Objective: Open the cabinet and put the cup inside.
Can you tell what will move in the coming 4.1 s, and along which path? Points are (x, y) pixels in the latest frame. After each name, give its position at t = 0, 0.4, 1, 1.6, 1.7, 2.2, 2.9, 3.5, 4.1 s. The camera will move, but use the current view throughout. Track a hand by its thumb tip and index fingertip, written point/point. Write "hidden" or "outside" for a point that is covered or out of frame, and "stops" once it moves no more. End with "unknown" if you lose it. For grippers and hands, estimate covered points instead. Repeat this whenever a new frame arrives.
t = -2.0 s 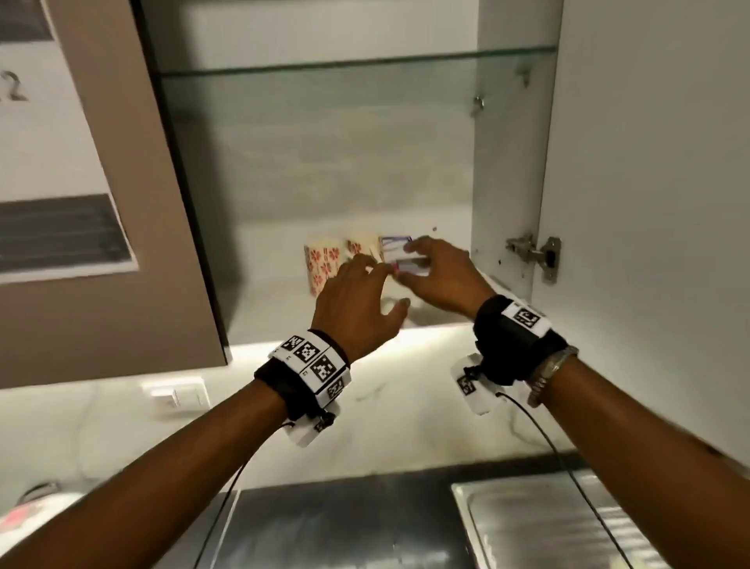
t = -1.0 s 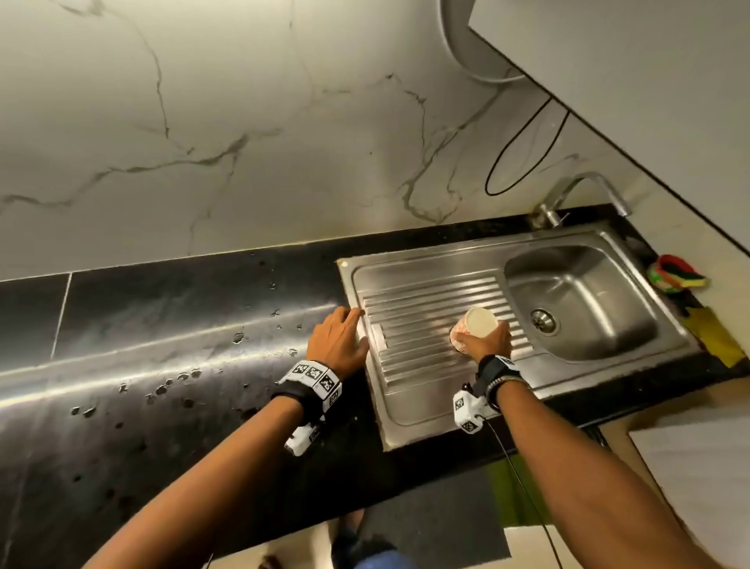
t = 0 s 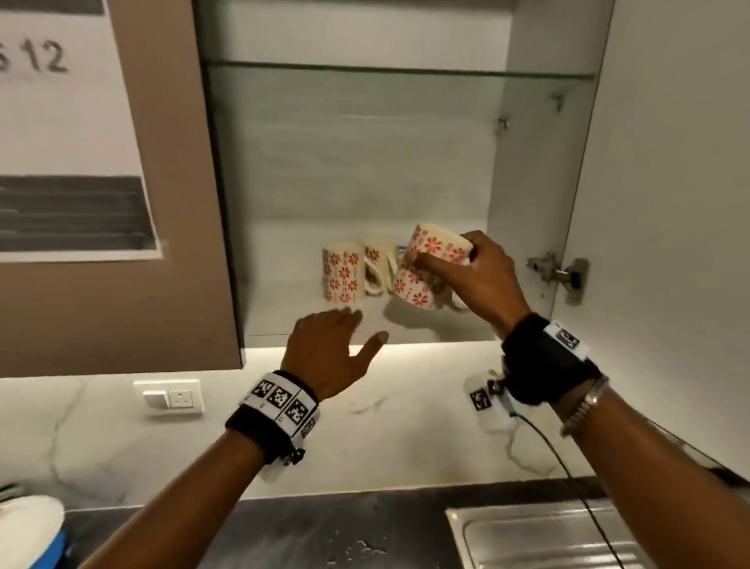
white mug with red flowers: (430, 266) (392, 281) (381, 280) (385, 283) (385, 283) (385, 283) (385, 283) hidden hidden
brown cabinet door with white inner face: (666, 223) (666, 223) (666, 223) (666, 223) (666, 223) hidden outside (426, 149) (409, 198)
left hand: (380, 335)/(358, 317) (369, 327)/(355, 313) (371, 327)/(355, 314) (554, 417)/(551, 346) (679, 463)/(669, 362) outside outside (262, 394)/(243, 322) (313, 385)/(295, 319)
right hand: (418, 259)/(444, 249) (376, 276)/(394, 269) (367, 281)/(387, 263) (596, 382)/(624, 315) outside unknown

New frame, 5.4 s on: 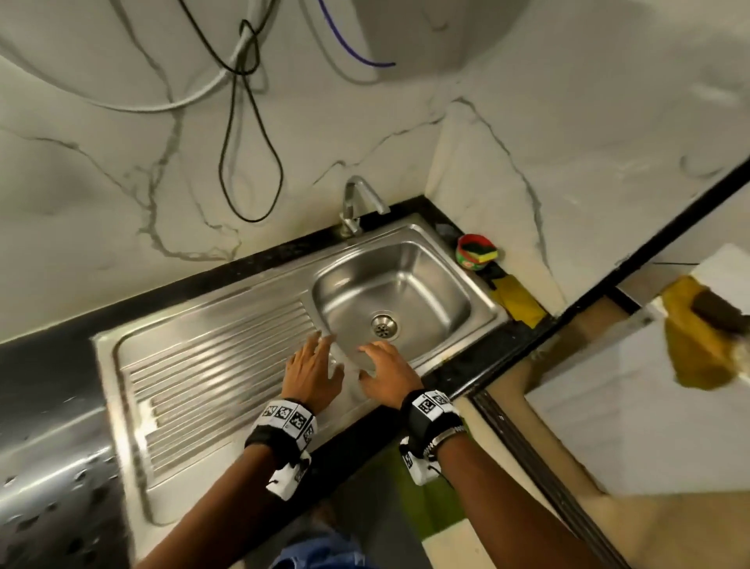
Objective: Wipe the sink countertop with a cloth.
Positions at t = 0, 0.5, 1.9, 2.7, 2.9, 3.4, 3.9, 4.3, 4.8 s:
yellow cleaning cloth: (518, 300) (515, 296) (294, 379) (166, 339) (235, 313) (243, 304) (168, 371) (308, 313) (131, 399)
left hand: (341, 368)/(333, 336) (444, 320)/(440, 299) (242, 405)/(203, 397) (217, 414)/(163, 409) (219, 411)/(164, 410) (219, 418)/(167, 413) (222, 418)/(167, 413) (225, 415)/(167, 415) (217, 444)/(177, 446)
right hand: (362, 376)/(356, 351) (493, 301)/(495, 296) (283, 360)/(273, 368) (202, 337)/(155, 356) (264, 312)/(226, 324) (235, 287)/(239, 298) (205, 371)/(156, 388) (328, 307)/(298, 322) (163, 388)/(111, 391)

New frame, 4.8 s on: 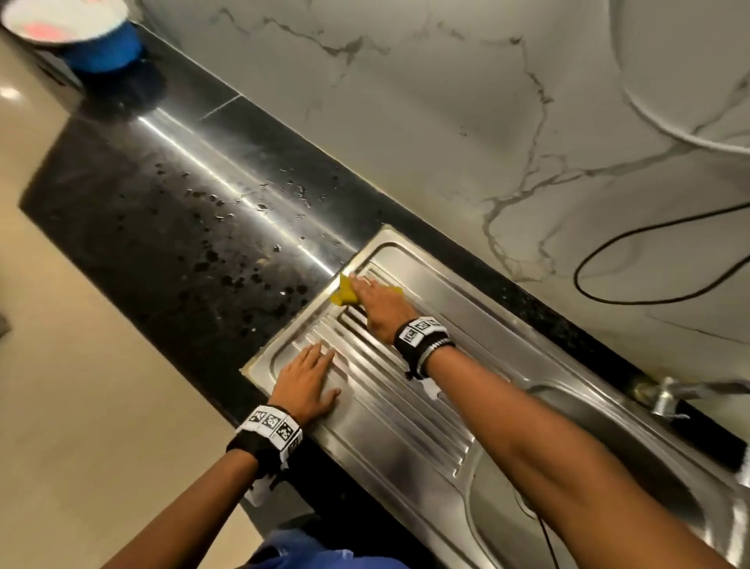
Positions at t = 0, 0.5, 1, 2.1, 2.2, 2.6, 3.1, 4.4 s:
yellow cleaning cloth: (354, 291) (456, 393) (378, 357) (373, 388) (328, 350) (304, 370) (428, 484) (293, 390)
left hand: (340, 389)/(331, 349) (328, 397)/(315, 387) (325, 399)/(319, 378) (309, 414)/(296, 404) (304, 414)/(295, 395) (278, 427)/(266, 392) (375, 480)/(370, 440) (258, 452)/(265, 440)
right hand: (370, 313)/(353, 276) (475, 432)/(442, 400) (394, 367)/(383, 362) (379, 390)/(371, 387) (347, 371)/(331, 364) (311, 413)/(290, 380) (447, 532)/(413, 501) (294, 424)/(281, 393)

